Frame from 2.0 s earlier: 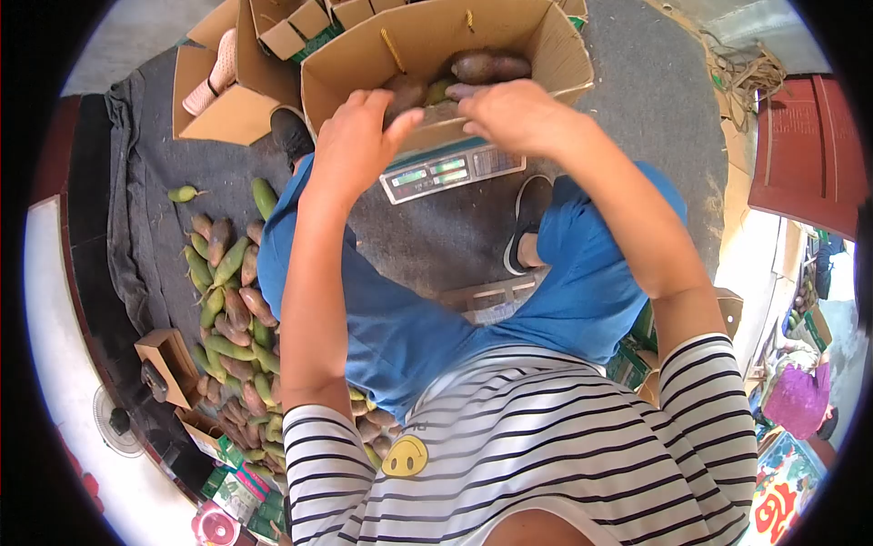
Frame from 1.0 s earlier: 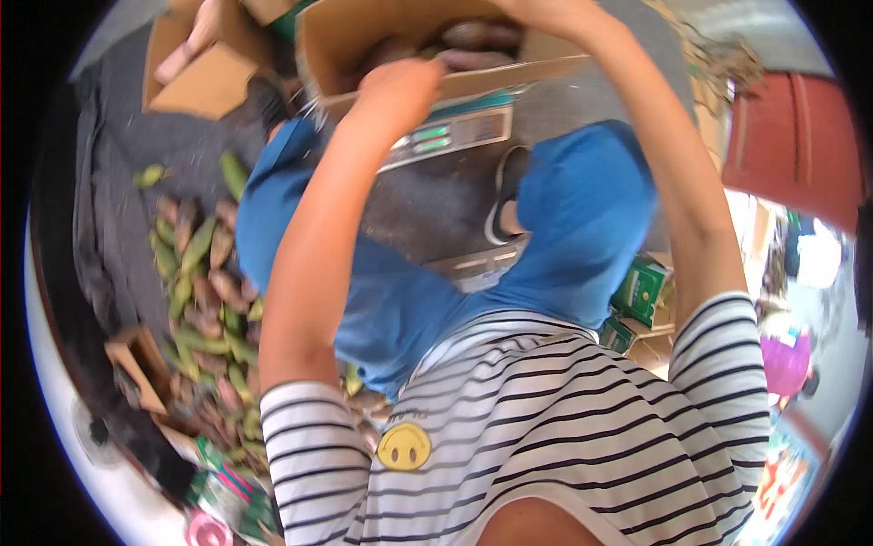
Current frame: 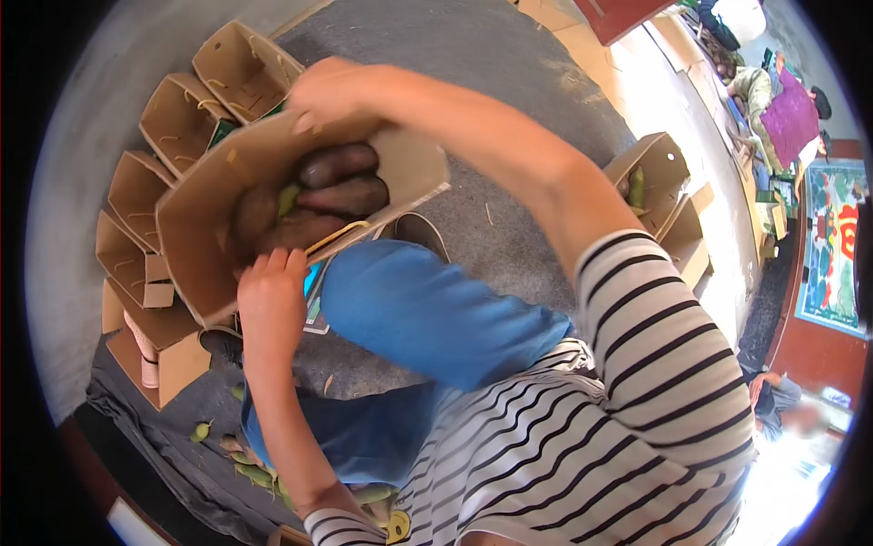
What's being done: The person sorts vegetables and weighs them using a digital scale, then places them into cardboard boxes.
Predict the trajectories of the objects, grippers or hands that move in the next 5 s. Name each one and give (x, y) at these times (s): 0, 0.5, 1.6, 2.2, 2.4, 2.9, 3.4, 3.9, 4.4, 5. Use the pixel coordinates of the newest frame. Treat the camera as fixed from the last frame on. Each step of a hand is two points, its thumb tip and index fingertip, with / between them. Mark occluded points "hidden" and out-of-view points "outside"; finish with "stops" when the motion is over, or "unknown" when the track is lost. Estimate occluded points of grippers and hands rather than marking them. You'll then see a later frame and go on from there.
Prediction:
green-and-brown cardboard box with yellow handles: (300, 205) (579, 120) (607, 131) stops
green-and-brown cardboard box with yellow handles: (248, 71) (248, 71) (252, 84) (425, 125) (418, 127) (244, 198) (242, 261) (247, 254) (249, 255) (247, 246)
left hand: (295, 276)/(295, 272) (454, 117)/(462, 90) (306, 336)/(289, 324) (309, 337)/(292, 330) (306, 337)/(289, 330) (310, 333)/(294, 325) (304, 344)/(299, 332) (288, 448)/(282, 448) (380, 486)/(382, 500) (370, 479)/(382, 480)
right hand: (302, 136)/(308, 118) (611, 141)/(618, 149) (291, 116)/(295, 112) (502, 134)/(523, 129) (439, 156)/(442, 144) (272, 223)/(260, 214) (272, 284)/(254, 282) (269, 280)/(258, 275) stops

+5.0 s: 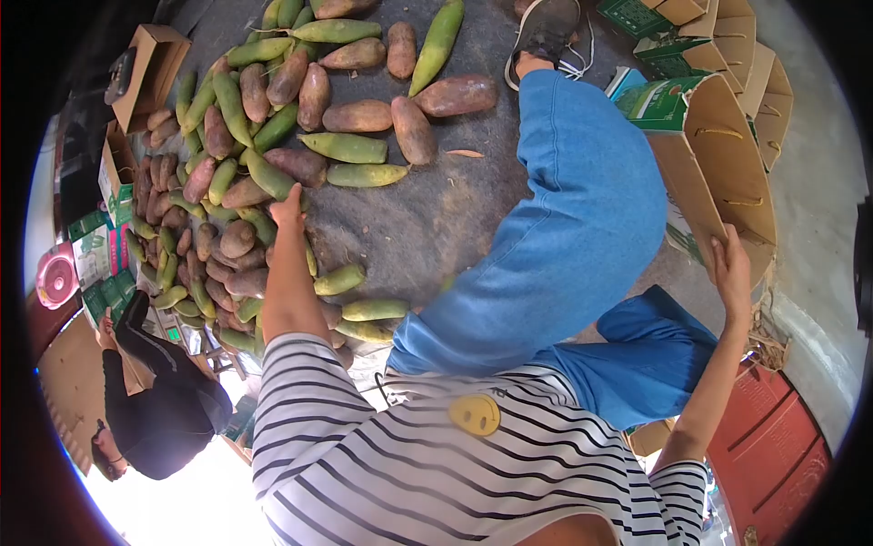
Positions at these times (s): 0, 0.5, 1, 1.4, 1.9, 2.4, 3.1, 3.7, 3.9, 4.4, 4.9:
green-and-brown cardboard box with yellow handles: (707, 171) (707, 169) (705, 168) (711, 173) (733, 202) (737, 212) (719, 199) (722, 192) (725, 190) (725, 208) (710, 177)
long green radish: (269, 175) (414, 202) (454, 197) (454, 197) (454, 197) (454, 197) (434, 205) (446, 173) (654, 120) hidden hidden
yellowish green radish: (366, 175) (366, 175) (366, 174) (361, 180) (383, 45) (629, 109) (629, 109) (629, 109) (629, 109) hidden hidden
left hand: (296, 183)/(292, 196) (435, 240)/(410, 233) (378, 182)/(378, 165) (392, 190)/(393, 183) (534, 127)/(472, 62) (689, 125)/(682, 98) (438, 201)/(420, 213) (459, 184)/(432, 158) (641, 146)/(611, 75) (733, 196)/(749, 156) (350, 308)/(340, 295)
right hand: (717, 239)/(719, 227) (717, 240)/(720, 228) (718, 240)/(720, 228) (716, 242)/(719, 229) (717, 249)/(722, 244) (721, 251)/(721, 244) (715, 242)/(720, 234) (716, 243)/(721, 232) (714, 243)/(720, 234) (712, 245)/(719, 222) (714, 235)/(721, 216)

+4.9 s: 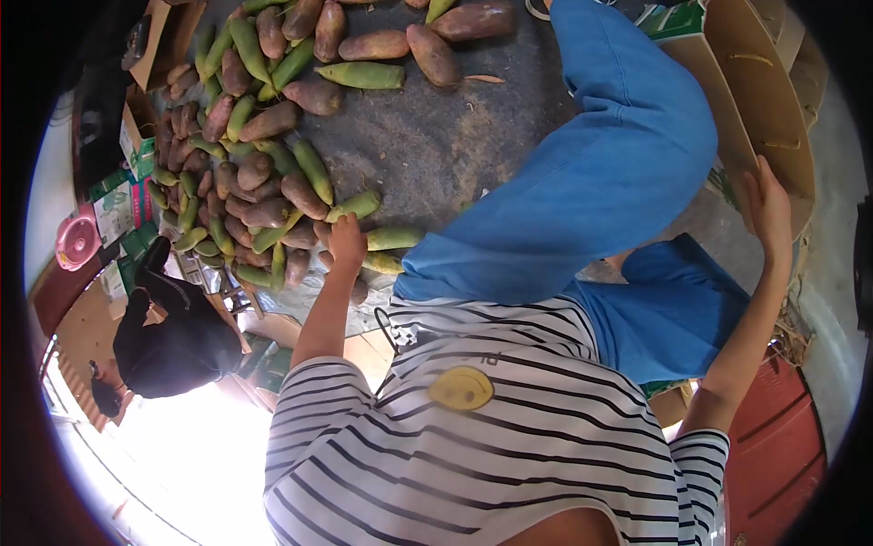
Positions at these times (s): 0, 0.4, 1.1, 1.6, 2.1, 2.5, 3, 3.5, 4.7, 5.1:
green-and-brown cardboard box with yellow handles: (743, 109) (742, 103) (740, 100) (741, 95) (742, 94) (740, 96) (741, 93) (741, 92) (738, 89) (744, 98)
green radish with a thin root: (355, 207) (348, 211) (481, 128) stops
slender purple-brown radish: (325, 232) (325, 232) (330, 236) (335, 233) (349, 218) (362, 196) (384, 122) stops
tapered green radish: (393, 238) (393, 238) (393, 238) (393, 238) (393, 238) (393, 238) (388, 238) (428, 117) stops
purple-brown radish: hidden (427, 239) (427, 239) (427, 239) (427, 239) (427, 239) (427, 239) (427, 239) (439, 230) (431, 219)
left hand: (362, 234)/(352, 220) (367, 206)/(366, 187) (350, 239)/(326, 251) (340, 229)/(328, 252) (340, 206)/(343, 219) (346, 183)/(356, 190) (405, 244)/(405, 224) (352, 184)/(334, 189) (444, 239)/(430, 217) (442, 228)/(427, 201)

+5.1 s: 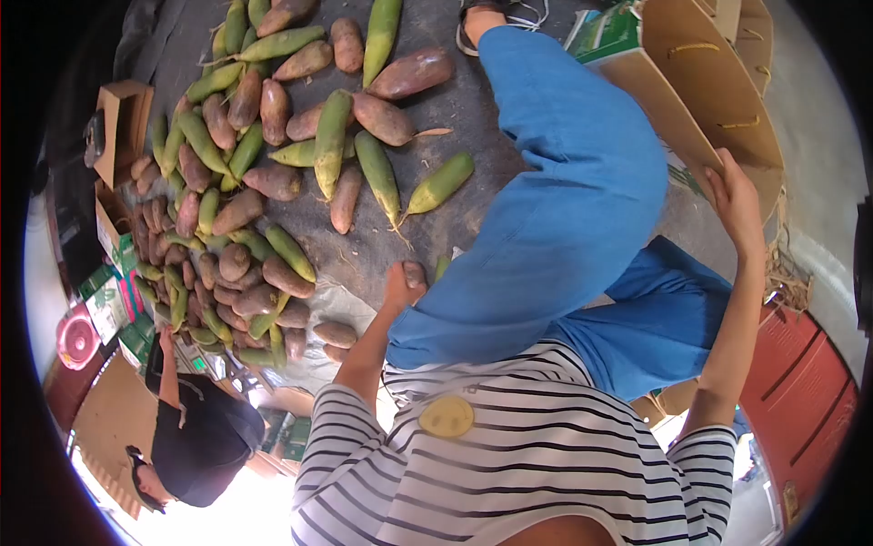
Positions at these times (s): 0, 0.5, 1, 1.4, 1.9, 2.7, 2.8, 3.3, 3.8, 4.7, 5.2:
green-and-brown cardboard box with yellow handles: (693, 96) (712, 117) (707, 111) (714, 103) (726, 121) (718, 119) (715, 118) (706, 115) (718, 114) (714, 122) (704, 107)
tapered green radish: (378, 175) (378, 175) (378, 175) (378, 175) (378, 175) (378, 175) (378, 175) (377, 175) (373, 173) (681, 127) (681, 127)
yellowish green radish: (331, 142) (331, 142) (331, 142) (337, 130) (395, 83) (700, 112) stops
purple-brown radish: (412, 276) outside (668, 88) stops
left hand: (423, 286)/(404, 263) (674, 57)/outside (404, 81)/(371, 62) (357, 164)/(321, 160) (439, 124)/(417, 105) (422, 165)/(407, 147) (395, 195)/(379, 178) (395, 175)/(360, 177) (391, 170)/(396, 176) (457, 117)/(446, 105) (396, 107)/(385, 130)

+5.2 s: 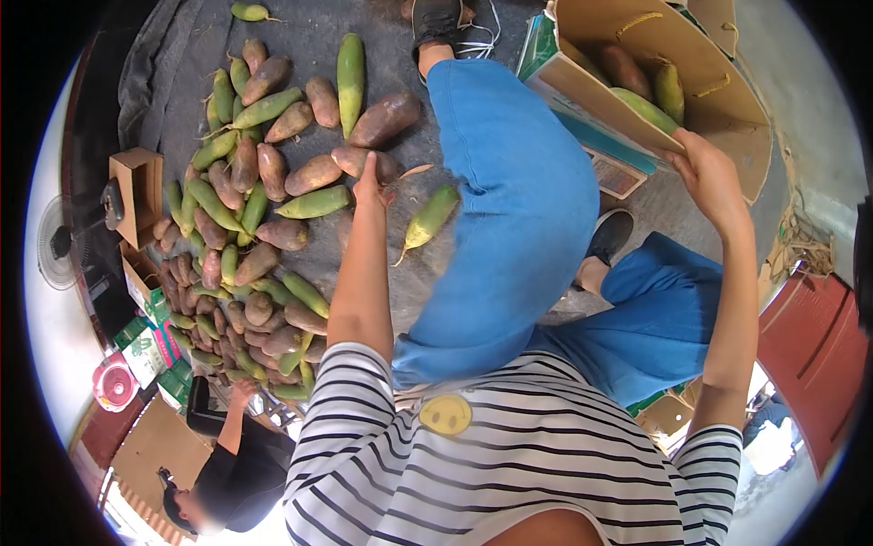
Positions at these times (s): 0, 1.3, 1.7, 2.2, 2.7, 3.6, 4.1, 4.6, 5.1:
green-and-brown cardboard box with yellow handles: (652, 89) (671, 89) (662, 82) (656, 77) (652, 77) (692, 104) (696, 116) (683, 129) (668, 125)
purple-brown radish: (366, 165) (599, 96) stops
large dark purple radish: (385, 120) (385, 120) (392, 118) (411, 137) (425, 164) (632, 17) (617, 73) stops
left hand: (375, 154)/(373, 174) (501, 74)/(471, 37) (397, 151)/(372, 116) (411, 168)/(388, 131) (432, 187)/(409, 145) (670, 77)/outside (798, 147)/(810, 82) (695, 94)/(691, 57) (659, 73)/(653, 36)
right hand: (673, 155)/(676, 142) (676, 162)/(682, 152) (672, 161)/(676, 150) (672, 159)/(674, 148) (671, 157)/(671, 146) (673, 162)/(679, 156) (673, 167)/(680, 158) (699, 172)/(703, 153) (681, 167)/(687, 143)

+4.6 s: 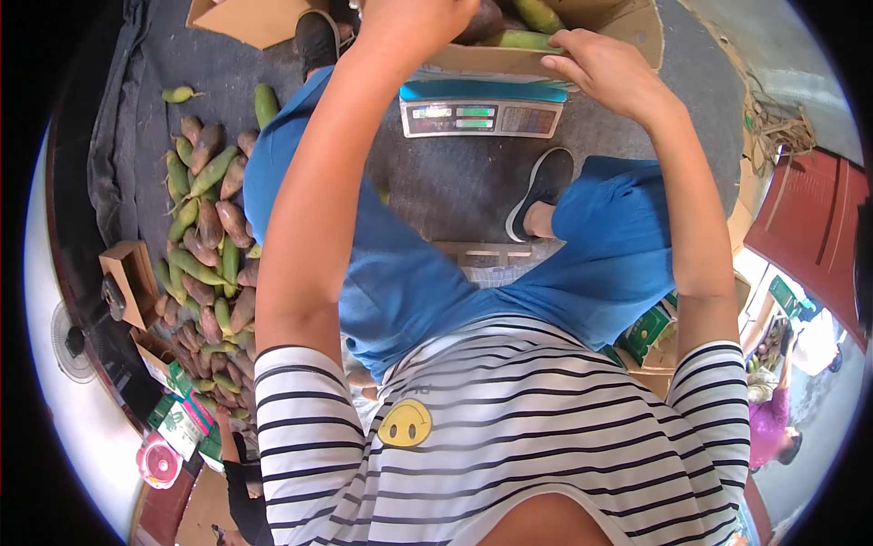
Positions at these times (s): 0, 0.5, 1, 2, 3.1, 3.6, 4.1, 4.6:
green-and-brown cardboard box with yellow handles: (518, 30) (503, 34) (504, 32) (513, 14) (503, 28) (509, 4) (540, 8) (544, 4)
green radish with a thin root: (368, 208) (368, 208) (368, 208) (368, 208) (362, 220) (387, 151) outside (597, 24)
left hand: outside outside outside outside (368, 228)/(357, 221) (363, 224)/(364, 222) outside (502, 38)/(481, 8)
right hand: (552, 60)/(559, 43) (532, 66)/(535, 42) (533, 65)/(533, 47) (537, 70)/(539, 51) (538, 60)/(539, 50) (542, 60)/(542, 53) (541, 65)/(533, 62) (527, 59)/(538, 50)

